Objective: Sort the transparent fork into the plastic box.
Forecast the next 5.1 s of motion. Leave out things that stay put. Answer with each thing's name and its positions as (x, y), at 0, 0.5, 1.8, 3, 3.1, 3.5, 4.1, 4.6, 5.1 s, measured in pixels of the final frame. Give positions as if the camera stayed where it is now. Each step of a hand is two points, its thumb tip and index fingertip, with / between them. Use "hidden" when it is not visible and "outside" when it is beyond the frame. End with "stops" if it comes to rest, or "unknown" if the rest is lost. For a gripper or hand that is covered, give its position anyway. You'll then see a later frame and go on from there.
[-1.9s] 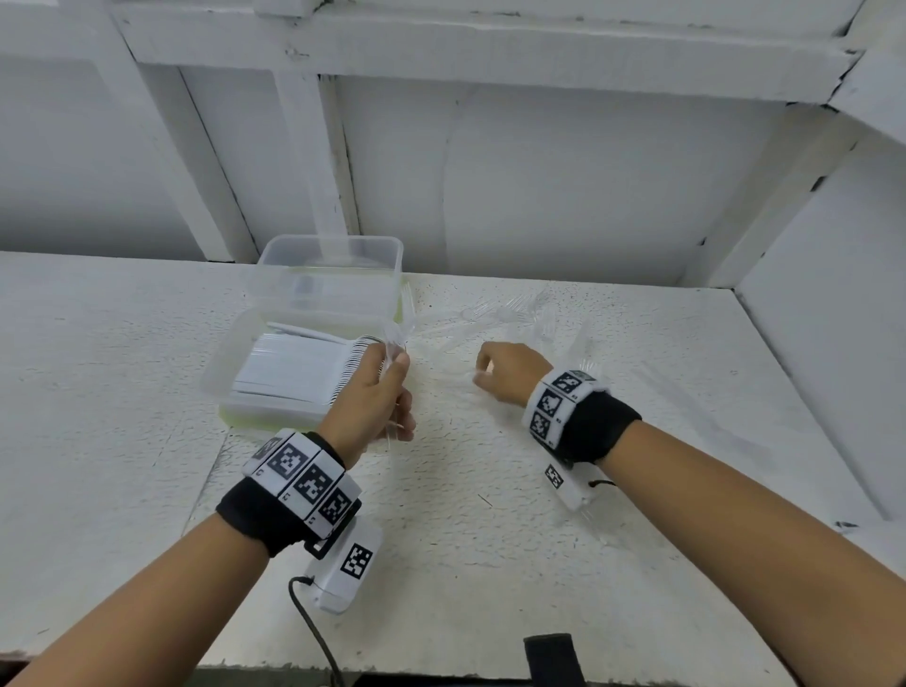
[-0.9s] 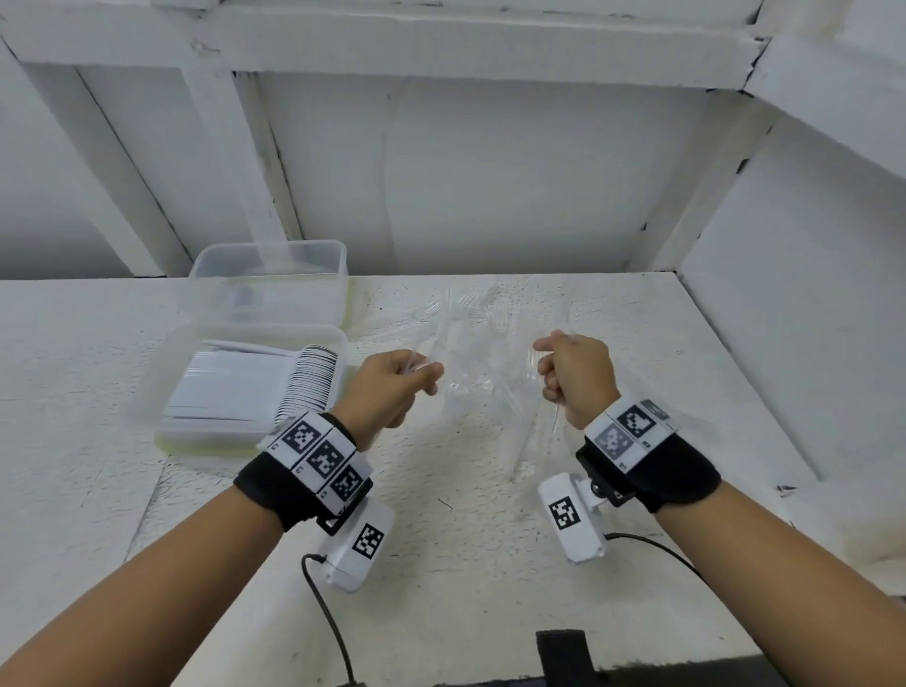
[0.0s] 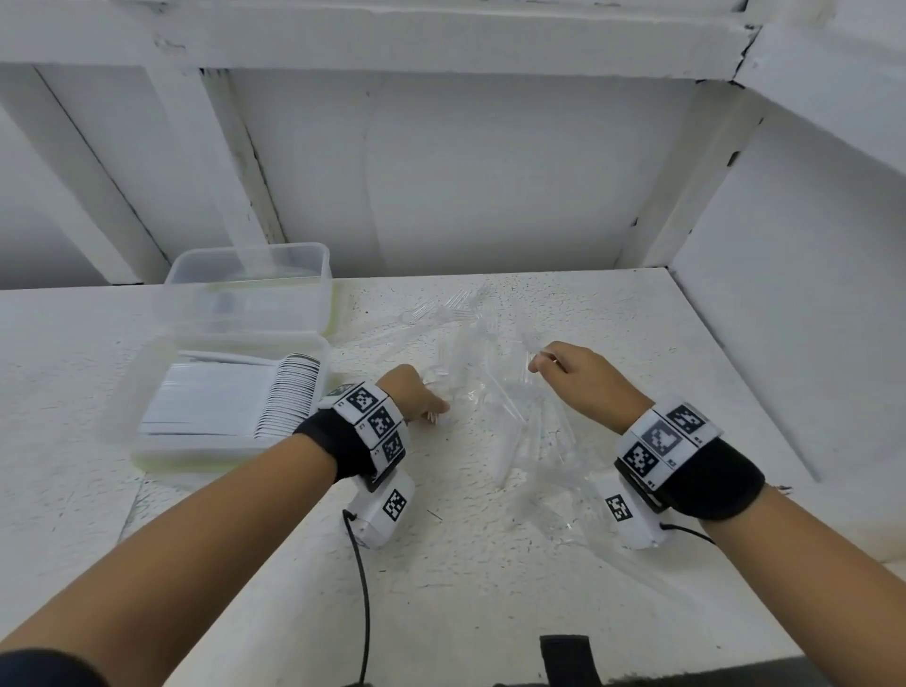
bunch of transparent plastic forks: (442, 382) (410, 403) (319, 336) (364, 353) (364, 353) (385, 387) (377, 363) (382, 382) (378, 396)
few transparent plastic forks: (529, 361) (498, 364) (409, 334) (443, 338) (440, 339) (438, 337) (462, 320) (447, 335) (447, 327)
left hand: (447, 409)/(422, 406) (413, 424)/(390, 425) (337, 366)/(332, 387) (368, 353)/(397, 370) (376, 354)/(406, 365) (389, 365)/(409, 380) (383, 370)/(392, 392) (394, 368)/(410, 382) (394, 377)/(408, 382)
right hand: (538, 354)/(533, 369) (495, 369)/(505, 377) (403, 348)/(415, 349) (417, 337)/(412, 350) (412, 336)/(411, 351) (415, 330)/(410, 347) (443, 303)/(444, 321) (423, 327)/(416, 346) (408, 334)/(416, 333)

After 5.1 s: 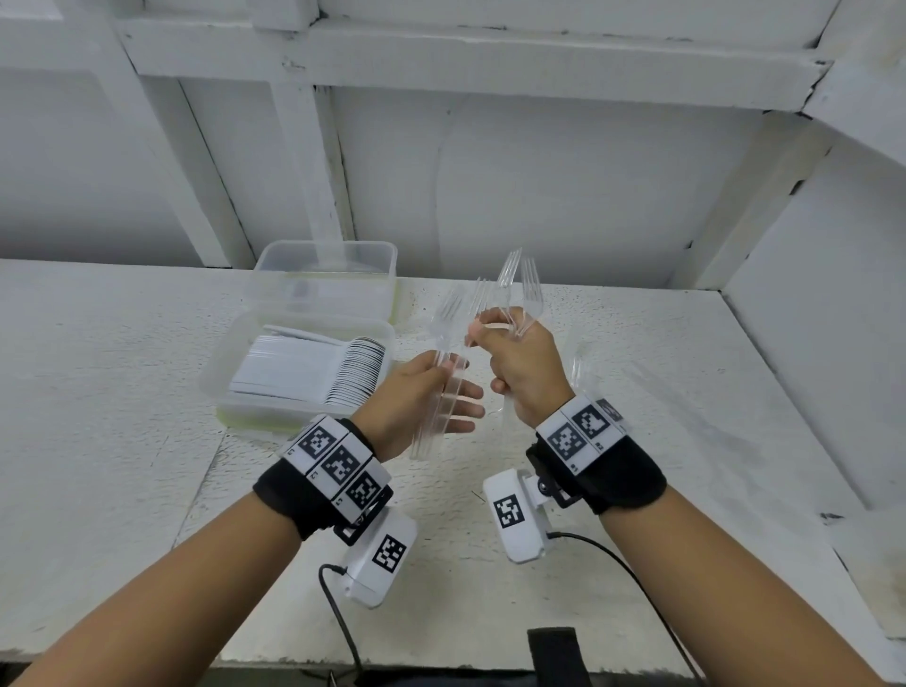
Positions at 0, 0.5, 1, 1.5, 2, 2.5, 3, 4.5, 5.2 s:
bunch of transparent plastic forks: (442, 375) (440, 366) (435, 351) (433, 348) (442, 358) (431, 356) (439, 362) (372, 292) (319, 257)
few transparent plastic forks: (510, 319) (506, 320) (488, 329) (492, 329) (471, 333) (496, 308) (483, 329) hidden hidden
left hand: (457, 360)/(470, 366) (438, 341)/(462, 378) (441, 336)/(456, 364) (437, 334)/(454, 365) (445, 346)/(462, 362) (443, 348)/(458, 360) (453, 354)/(462, 362) (392, 280)/(397, 288) (241, 239)/(240, 252)
right hand: (473, 323)/(481, 321) (462, 318)/(486, 322) (481, 340)/(475, 331) (471, 338)/(462, 328) (455, 343)/(445, 330) (481, 310)/(459, 326) (479, 320)/(473, 322) (390, 309)/(397, 283) (332, 250)/(336, 244)

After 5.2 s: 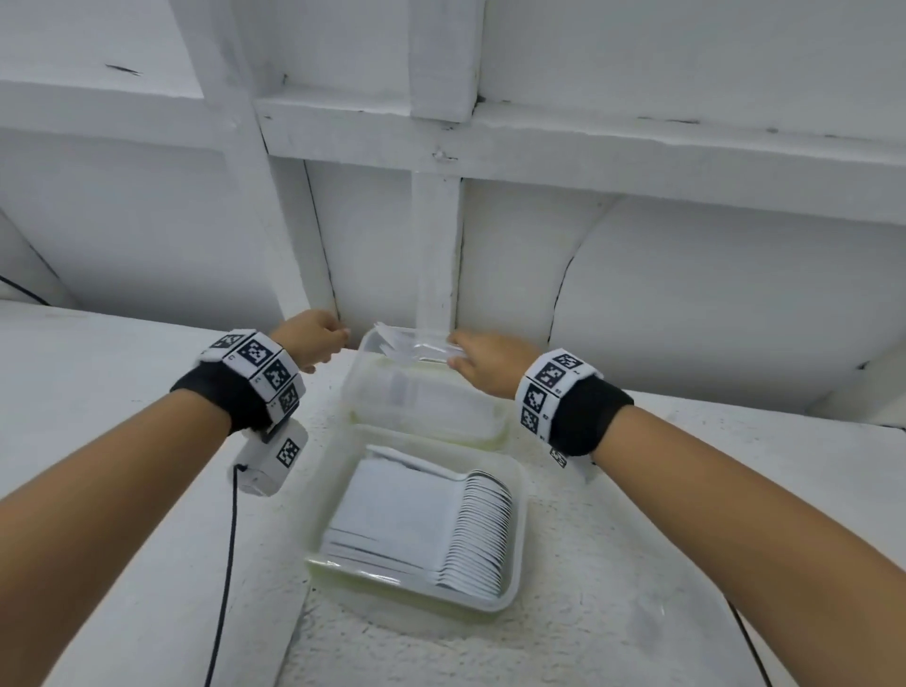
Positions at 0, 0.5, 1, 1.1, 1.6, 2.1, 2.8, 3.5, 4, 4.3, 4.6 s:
bunch of transparent plastic forks: (420, 347) (420, 368) (415, 368) (413, 368) (417, 375) stops
bunch of transparent plastic forks: hidden hidden hidden hidden hidden hidden (660, 609) (645, 548) (657, 480) (689, 496) (694, 510)
few transparent plastic forks: hidden hidden hidden hidden hidden hidden (742, 591) (706, 520) (789, 529) (777, 529) (775, 521)
left hand: (347, 333)/(342, 344) (360, 364)/(360, 361) (359, 362)/(361, 360) (360, 362)/(361, 360) (356, 357)/(350, 354) (513, 452)/(530, 457) (626, 611)/(620, 620) (639, 490)/(635, 506) (669, 507)/(669, 508) (722, 541)/(675, 535) (703, 539)/(687, 551)
right hand: (450, 355)/(450, 342) (458, 368)/(455, 359) (456, 366)/(453, 369) (453, 369)/(438, 366) (449, 361)/(435, 347) (639, 513)/(611, 479) (784, 685)/(743, 638) (682, 552)/(702, 555) (810, 503)/(791, 507) (788, 513)/(769, 513) (767, 505)/(765, 522)

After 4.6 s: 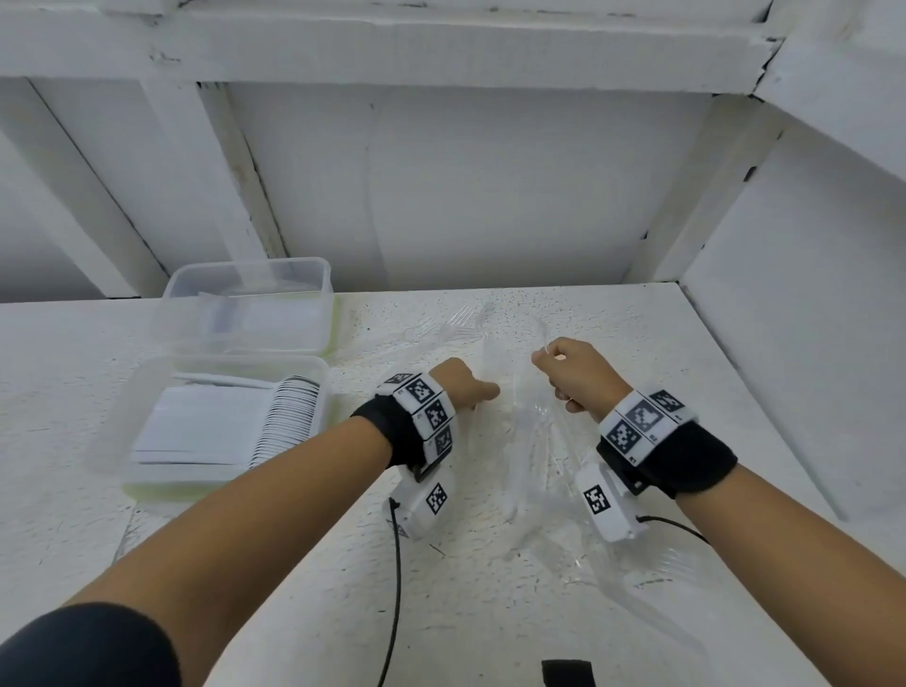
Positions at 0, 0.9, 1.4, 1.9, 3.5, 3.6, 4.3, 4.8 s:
bunch of transparent plastic forks: (481, 368) (416, 375) (444, 321) (449, 334) hidden (418, 306) (405, 349) (415, 432)
few transparent plastic forks: (539, 361) (492, 339) (549, 317) (531, 335) (492, 305) (485, 311) (504, 336) (510, 399)
left hand: (493, 391)/(475, 401) (431, 388)/(421, 403) (431, 340)/(430, 341) (445, 361)/(433, 361) unknown
right hand: (534, 350)/(536, 365) (500, 357)/(499, 366) (547, 343)/(539, 339) (524, 339)/(514, 342) (482, 324)/(496, 300) (477, 321)/(496, 298) (482, 317)/(475, 325) (488, 386)/(485, 402)

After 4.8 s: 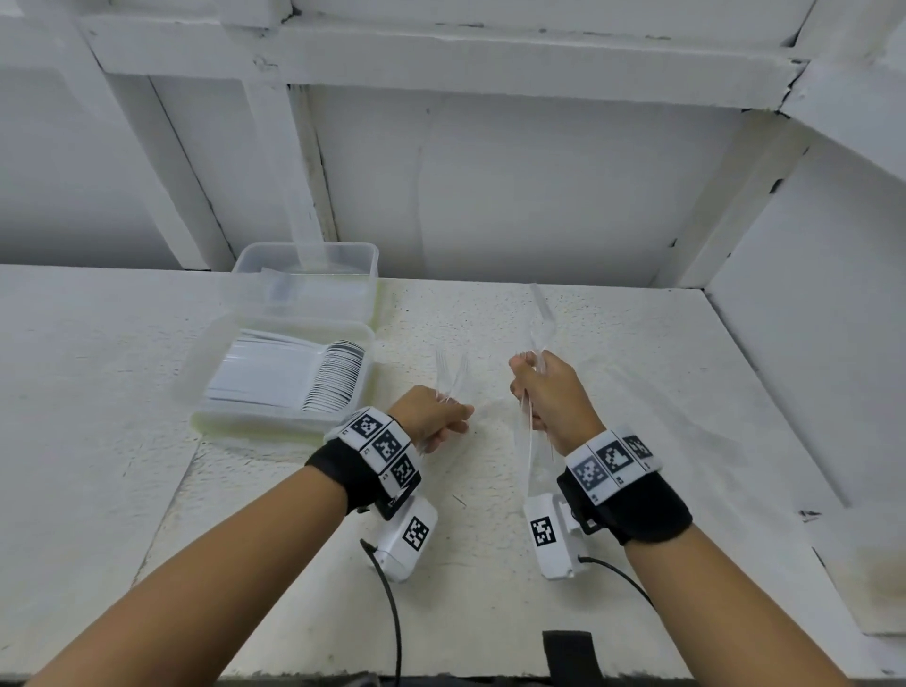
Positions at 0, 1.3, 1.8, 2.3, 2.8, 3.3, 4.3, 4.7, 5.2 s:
bunch of transparent plastic forks: (446, 397) (444, 396) (447, 391) (415, 373) (446, 404) (431, 389) (441, 406) (438, 425) (435, 411)
few transparent plastic forks: (535, 368) (502, 387) (504, 380) (528, 346) (495, 347) (484, 354) (498, 328) (491, 340) (463, 355)
left hand: (469, 409)/(463, 419) (441, 351)/(444, 395) (452, 355)/(450, 396) (400, 343)/(437, 381) (452, 358)/(472, 367) (433, 383)/(447, 370) (436, 360)/(460, 378) (440, 364)/(460, 385) (437, 357)/(446, 367)
right hand: (516, 356)/(512, 369) (486, 355)/(487, 377) (480, 353)/(493, 371) (496, 333)/(501, 340) (465, 349)/(469, 351) (465, 344)/(473, 357) (463, 339)/(472, 348) (441, 370)/(479, 345) (465, 362)/(460, 362)

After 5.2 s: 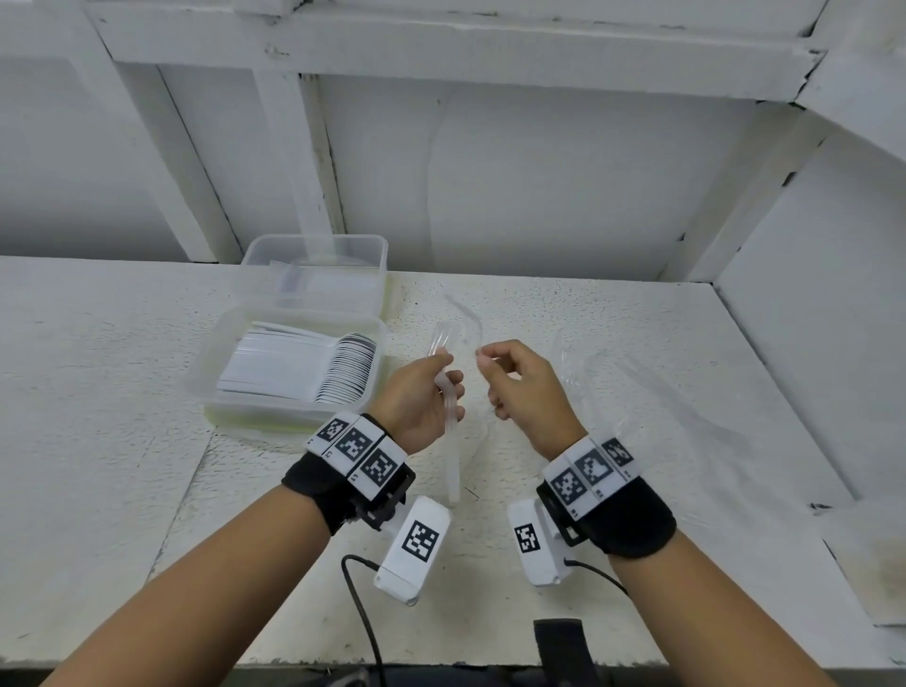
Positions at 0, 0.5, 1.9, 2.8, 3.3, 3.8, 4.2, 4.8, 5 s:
bunch of transparent plastic forks: (449, 404) (459, 378) (443, 377) (438, 351) (439, 337) (380, 320) (310, 287) (300, 269) (298, 274)
left hand: (451, 350)/(459, 359) (455, 356)/(471, 369) (429, 329)/(448, 339) (395, 286)/(421, 306) (448, 326)/(468, 333) (402, 322)/(396, 346) (331, 279)/(335, 273) (245, 254)/(243, 266) (244, 257)/(242, 265)
right hand: (479, 354)/(474, 354) (467, 357)/(456, 360) (455, 377)/(440, 342) (455, 365)/(450, 349) (450, 340)/(449, 346) (413, 316)/(398, 282) (352, 280)/(338, 265) (325, 277)/(322, 271) (321, 288)/(325, 285)

